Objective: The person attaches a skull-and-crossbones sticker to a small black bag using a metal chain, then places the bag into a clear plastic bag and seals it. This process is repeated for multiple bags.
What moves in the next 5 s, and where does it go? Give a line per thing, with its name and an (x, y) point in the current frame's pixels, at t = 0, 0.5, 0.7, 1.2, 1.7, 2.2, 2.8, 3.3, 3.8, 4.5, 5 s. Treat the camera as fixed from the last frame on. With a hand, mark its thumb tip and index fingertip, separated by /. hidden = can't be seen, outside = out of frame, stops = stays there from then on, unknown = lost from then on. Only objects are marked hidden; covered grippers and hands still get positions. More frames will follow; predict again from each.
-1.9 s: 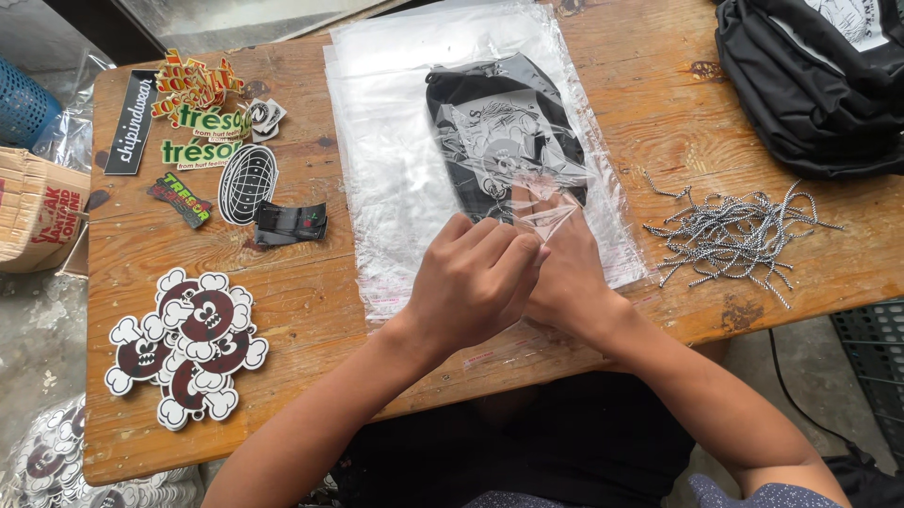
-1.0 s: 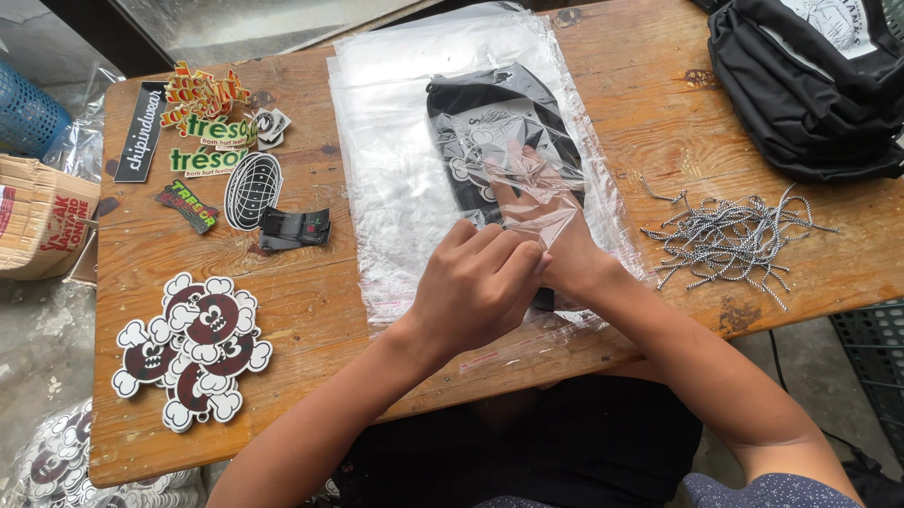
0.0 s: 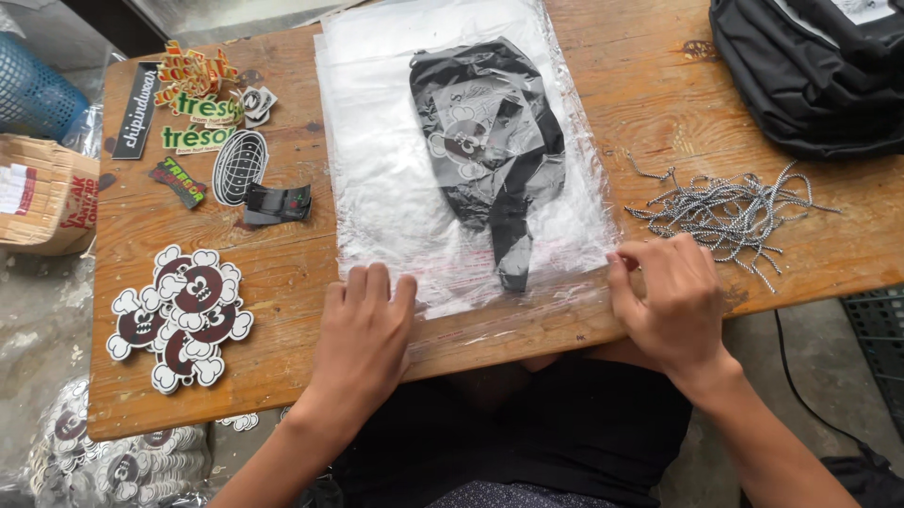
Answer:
black zip pouch with printed patch: (487, 138) (487, 138) (487, 138) (487, 138) (487, 138) (475, 162) (487, 164) (490, 155) (490, 154) (490, 156) (486, 146)
clear plastic bag: (466, 162) (468, 185) (467, 190) (467, 185) (465, 179) (450, 160) (452, 146) (448, 137) stops
left hand: (392, 323)/(399, 293) (348, 369)/(374, 331) (349, 360)/(398, 297) (367, 371)/(425, 314) (383, 360)/(415, 331) (360, 309)/(369, 294) (344, 210)/(358, 223) (347, 197)/(350, 206) (360, 202)/(352, 212) (419, 261)/(453, 200) (438, 247)/(456, 184)
right hand: (610, 257)/(623, 256) (631, 307)/(634, 300) (623, 290)/(612, 258) (600, 288)/(563, 271) (603, 277)/(570, 251) (609, 261)/(571, 246) (602, 172)/(588, 208) (576, 149)/(581, 183) (561, 158)/(586, 185) (562, 160)/(583, 183) (483, 227)/(474, 192)

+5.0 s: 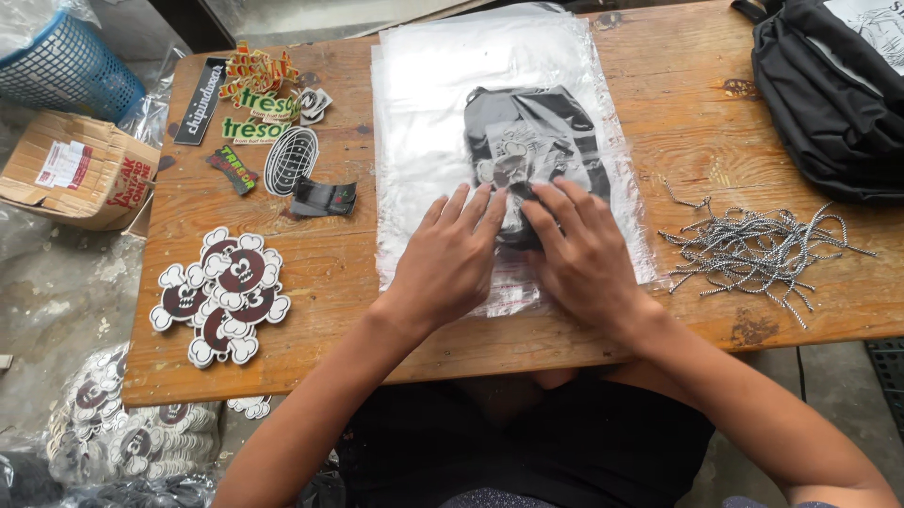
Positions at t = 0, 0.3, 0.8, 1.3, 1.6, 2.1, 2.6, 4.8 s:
black zip pouch with printed patch: (534, 159) (608, 127) (511, 398) outside outside outside outside hidden
clear plastic bag: (501, 141) (581, 109) (514, 379) outside outside outside outside hidden
left hand: (480, 250)/(504, 192) (427, 207)/(401, 122) (367, 385)/(401, 353) outside outside outside outside (560, 229)/(567, 232)
right hand: (525, 236)/(522, 200) (638, 174)/(658, 124) (613, 398)/(591, 357) outside outside outside outside outside

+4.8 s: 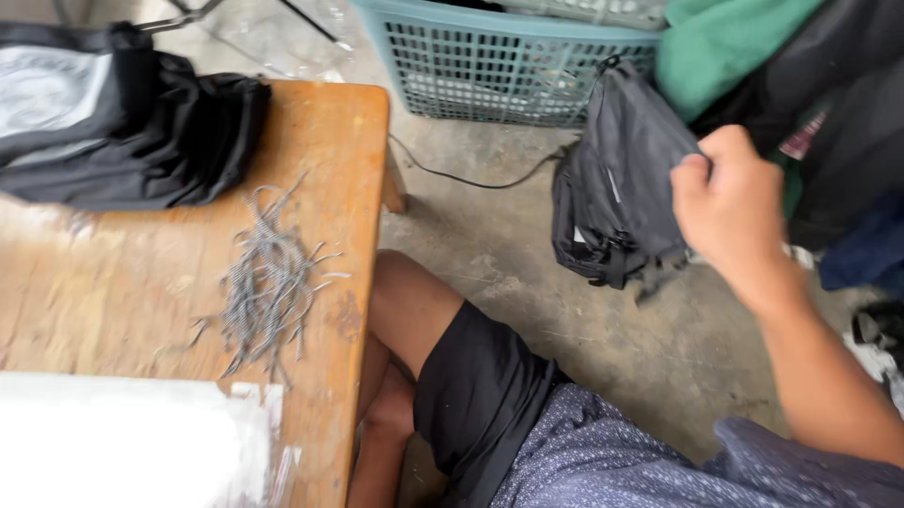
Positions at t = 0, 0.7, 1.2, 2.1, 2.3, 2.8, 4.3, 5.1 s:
black zip pouch with printed patch: (643, 162) outside outside outside outside outside stops
black-and-white tag string: hidden (83, 483) (83, 483) (99, 418) outside outside hidden hidden
left hand: (161, 488)/(179, 464) outside outside outside outside outside outside outside
right hand: (699, 158)/(705, 154) outside outside (164, 365)/(169, 355) (93, 389)/(100, 383) outside outside outside

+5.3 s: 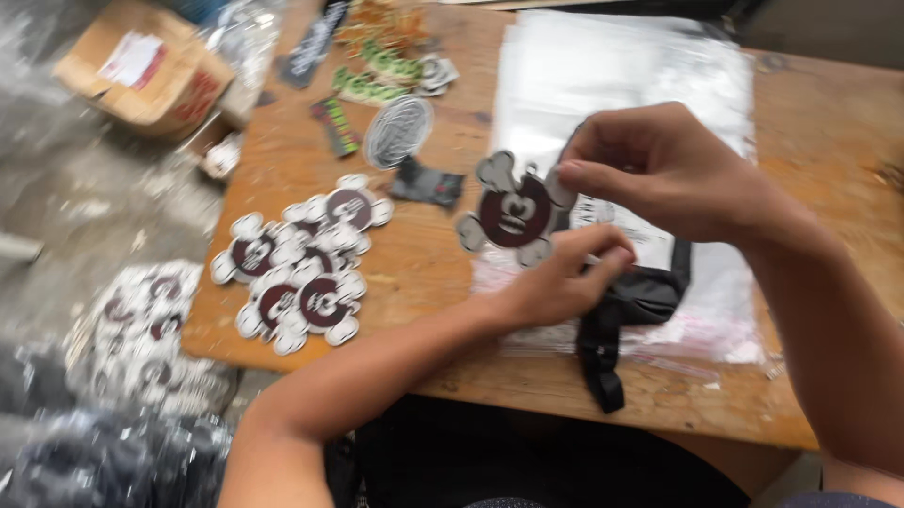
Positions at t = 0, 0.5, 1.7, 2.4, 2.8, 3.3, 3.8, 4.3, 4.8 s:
skull-and-crossbones tag: (514, 210) (632, 238) (621, 234) (634, 240) (632, 246) (637, 241) (668, 262) (658, 253) (644, 260)
black-and-white tag string: hidden (608, 255) (648, 227) (651, 229) (656, 239) (674, 222) (693, 235) (674, 257) (646, 265)
left hand: (626, 251)/(629, 263) (621, 244)/(639, 230) (613, 238)/(642, 214) (600, 248)/(648, 223) (601, 248)/(651, 232) (604, 248)/(651, 232) (595, 319)/(631, 297) (621, 265)/(608, 269) (638, 259)/(636, 266)
right hand: (561, 172)/(570, 186) (689, 186)/(666, 193) (644, 239)/(643, 255) (656, 236)/(639, 222) (656, 248)/(646, 246) (717, 199)/(716, 197) (691, 224)/(688, 210) (674, 260)/(672, 262) (641, 267)/(677, 250)

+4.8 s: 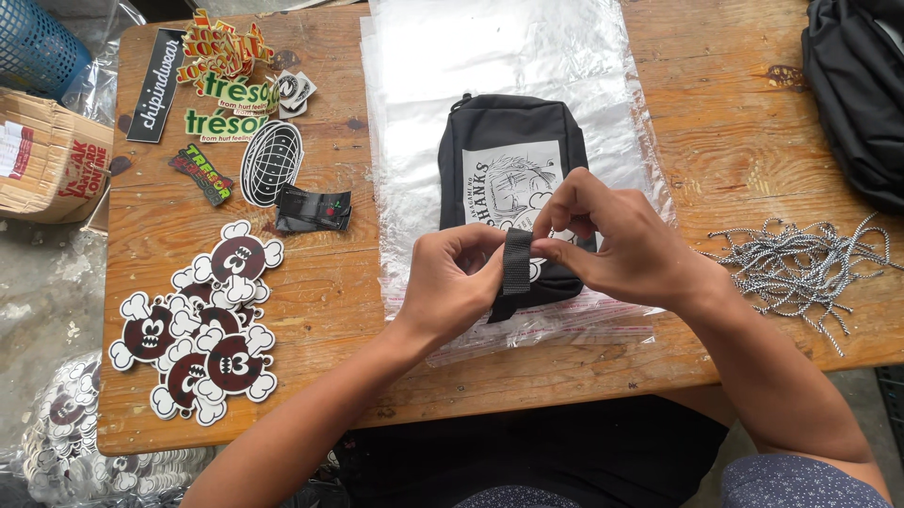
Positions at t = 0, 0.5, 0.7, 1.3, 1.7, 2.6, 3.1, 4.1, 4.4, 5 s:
skull-and-crossbones tag: (534, 243) (544, 230) (543, 236) (537, 235) (541, 232) (542, 259) (540, 265) (534, 268) (544, 272) (537, 278)
black-and-white tag string: (537, 247) (574, 230) (572, 235) (540, 244) (553, 224) (527, 219) (510, 213) (503, 228) (521, 242) (512, 231)
left hand: (525, 245)/(528, 251) (510, 236)/(501, 257) (503, 226)/(502, 246) (498, 218)/(501, 239) (510, 235)/(516, 234) (507, 225)/(506, 219) (503, 220)/(500, 206) (503, 226)/(495, 217) (514, 231)/(509, 218) (512, 229)/(524, 202)
right hand: (534, 249)/(561, 225) (599, 219)/(607, 232) (590, 227)/(591, 212) (576, 235)/(581, 217) (585, 181)/(568, 193) (547, 198)/(549, 162) (511, 212)/(501, 205) (510, 232)/(500, 218) (529, 239)/(518, 241) (517, 228)/(512, 235)

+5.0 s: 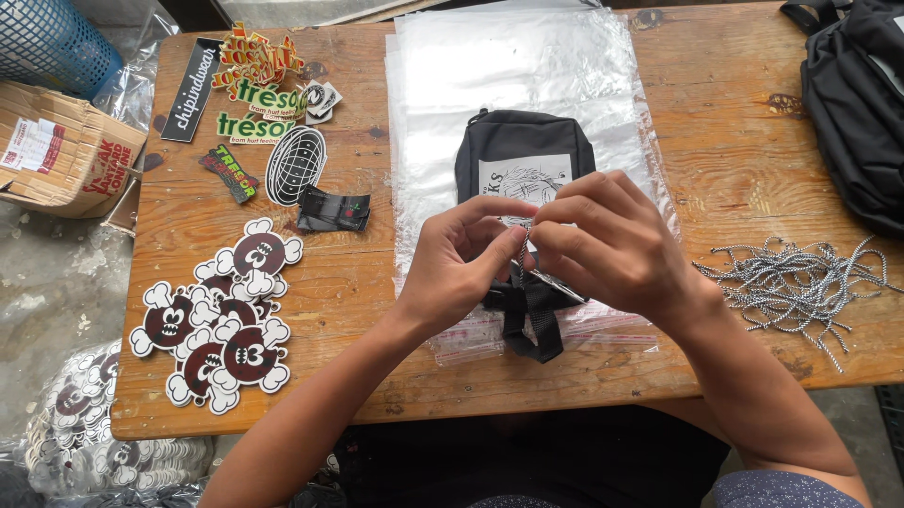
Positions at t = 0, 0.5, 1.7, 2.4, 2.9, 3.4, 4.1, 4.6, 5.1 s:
black-and-white tag string: (528, 234) (520, 255) (541, 238) (539, 232) (528, 236) (529, 234) (533, 244) (528, 241) (535, 235)
left hand: (528, 233)/(541, 207) (514, 240)/(518, 243) (532, 237)/(543, 233) (536, 236)/(542, 234) (522, 230)/(528, 232) (520, 233)/(528, 233) (530, 242)/(532, 242) (522, 227)/(521, 241) (528, 230)/(523, 241)
right hand: (533, 232)/(528, 237) (538, 231)/(534, 238) (548, 235)/(543, 232) (548, 217)/(539, 246) (537, 227)/(534, 226) (538, 221)/(540, 242) (539, 240)/(536, 244) (534, 230)/(543, 230) (545, 229)/(554, 236)

